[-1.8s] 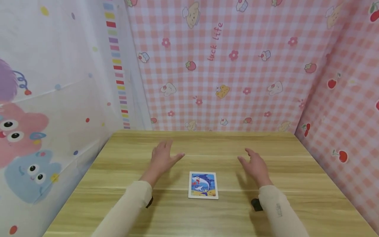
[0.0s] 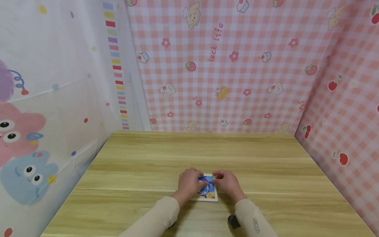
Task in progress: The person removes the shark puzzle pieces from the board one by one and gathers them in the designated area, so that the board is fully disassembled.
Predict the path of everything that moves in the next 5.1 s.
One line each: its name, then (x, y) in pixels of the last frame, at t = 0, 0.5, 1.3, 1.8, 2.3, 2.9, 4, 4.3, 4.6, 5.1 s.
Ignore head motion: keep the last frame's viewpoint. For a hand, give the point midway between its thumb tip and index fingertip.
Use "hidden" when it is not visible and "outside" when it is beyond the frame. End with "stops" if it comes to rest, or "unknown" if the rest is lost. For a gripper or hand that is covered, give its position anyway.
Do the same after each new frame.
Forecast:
light blue corner puzzle piece: (210, 179) (210, 179) (210, 179) (210, 179) (210, 179) (210, 178) (215, 177) (220, 178) (227, 179) (245, 181)
right hand: (210, 175) (210, 176) (210, 176) (211, 176) (210, 176) (209, 175) (214, 174) (220, 174) (226, 176) (243, 177)

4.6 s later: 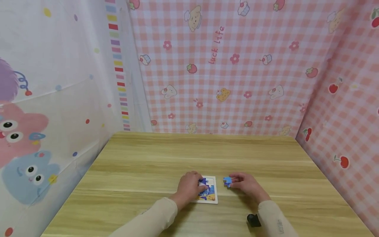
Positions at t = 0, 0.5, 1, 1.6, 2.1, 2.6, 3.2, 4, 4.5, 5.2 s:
light blue corner puzzle piece: (227, 181) (245, 183) (258, 183) stops
right hand: (227, 178) (244, 179) (256, 181) (257, 180) (256, 181) (256, 181) (239, 172) (209, 176) (206, 179) (205, 178)

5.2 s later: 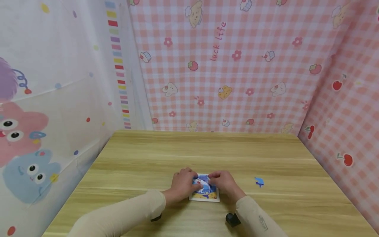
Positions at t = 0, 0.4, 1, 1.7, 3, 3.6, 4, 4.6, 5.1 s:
dark blue shark fin puzzle piece: (204, 178) (204, 178) (204, 178) (205, 177) (224, 176) (238, 178) (244, 180) stops
right hand: (207, 177) (208, 176) (207, 176) (205, 174) (222, 173) (236, 175) (243, 176) (245, 176) (227, 171)

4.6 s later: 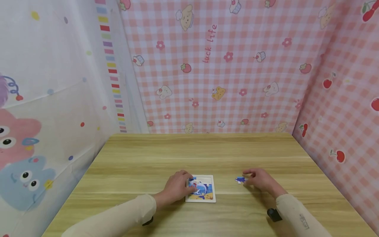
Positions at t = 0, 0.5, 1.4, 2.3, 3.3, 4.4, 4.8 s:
blue and white shark snout puzzle piece: (193, 180) (193, 180) (193, 180) (192, 180) (194, 178) (221, 176) (225, 177)
right hand: (240, 176) (223, 171) (195, 177) (193, 177) (194, 174) (220, 172) (224, 173)

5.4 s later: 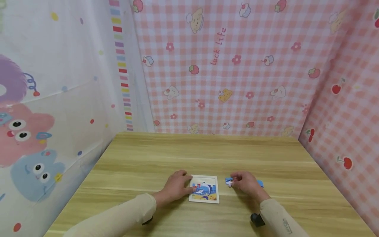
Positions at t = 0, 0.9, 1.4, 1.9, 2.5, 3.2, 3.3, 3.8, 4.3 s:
left hand: (193, 180) (198, 182) (203, 185) (205, 187) stops
right hand: (229, 177) (216, 178) (212, 184) stops

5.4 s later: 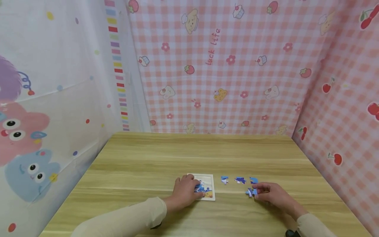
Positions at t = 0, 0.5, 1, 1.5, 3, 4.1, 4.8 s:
light blue shark belly puzzle piece: (201, 188) (201, 188) (201, 188) (201, 188) (200, 187) (200, 185) (214, 183)
right hand: (248, 187) (252, 189) (253, 189) (248, 185) (202, 181) (202, 180) (214, 179)

